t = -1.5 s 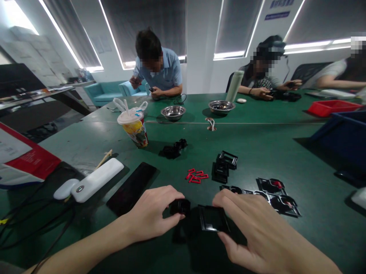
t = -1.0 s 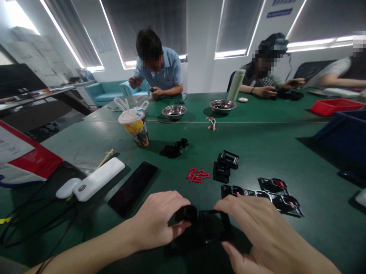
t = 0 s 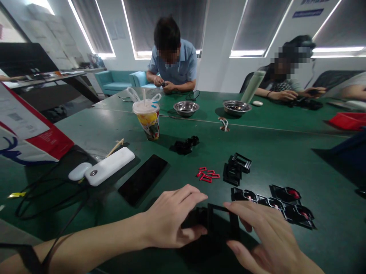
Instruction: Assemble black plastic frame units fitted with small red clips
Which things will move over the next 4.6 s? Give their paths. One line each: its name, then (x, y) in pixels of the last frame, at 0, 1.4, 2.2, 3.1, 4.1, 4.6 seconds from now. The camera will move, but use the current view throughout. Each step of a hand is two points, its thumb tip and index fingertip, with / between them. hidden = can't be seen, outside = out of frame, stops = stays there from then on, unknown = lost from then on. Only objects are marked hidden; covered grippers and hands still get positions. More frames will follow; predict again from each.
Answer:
small black plastic insert: (197, 218) (196, 213) (197, 224) (198, 225) stops
black rectangular plastic frame: (223, 223) (216, 212) (217, 231) stops
left hand: (203, 232)/(207, 201) (202, 225)/(203, 195) (199, 230)/(203, 216) (210, 248)/(209, 207) (204, 240)/(203, 214) (203, 239)/(203, 216)
right hand: (236, 230)/(226, 208) (224, 222)/(219, 200) (226, 239)/(219, 213) (221, 240)/(218, 215) (217, 240)/(214, 216) (216, 240)/(214, 216)

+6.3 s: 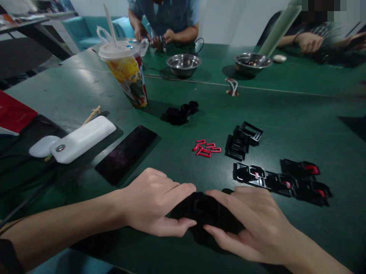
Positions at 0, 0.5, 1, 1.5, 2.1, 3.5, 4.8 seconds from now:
small black plastic insert: (192, 206) (192, 207) (192, 207) (193, 206) (193, 205) (194, 206) (194, 199)
left hand: (194, 217)/(195, 197) (193, 215)/(191, 197) (193, 216)/(191, 198) (193, 217)/(191, 197) (192, 215)/(191, 198) (200, 228)/(193, 192) (190, 204)/(197, 195)
right hand: (211, 219)/(211, 197) (212, 219)/(210, 195) (211, 218)/(209, 194) (209, 219)/(208, 195) (210, 218)/(208, 195) (209, 218)/(207, 195) (213, 227)/(212, 190)

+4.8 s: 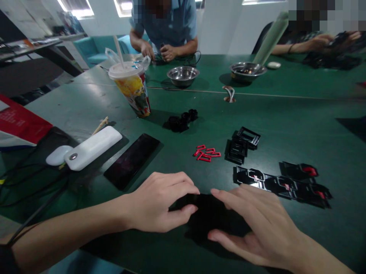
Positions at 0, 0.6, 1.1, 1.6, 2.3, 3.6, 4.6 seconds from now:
small black plastic insert: (196, 202) (205, 199) stops
left hand: (192, 207)/(198, 198) (199, 197)/(200, 196) (196, 209)/(200, 198) stops
right hand: (214, 228)/(212, 193) (220, 210)/(216, 212) (215, 211)/(216, 205) (216, 210)/(215, 206) (216, 210)/(215, 208) stops

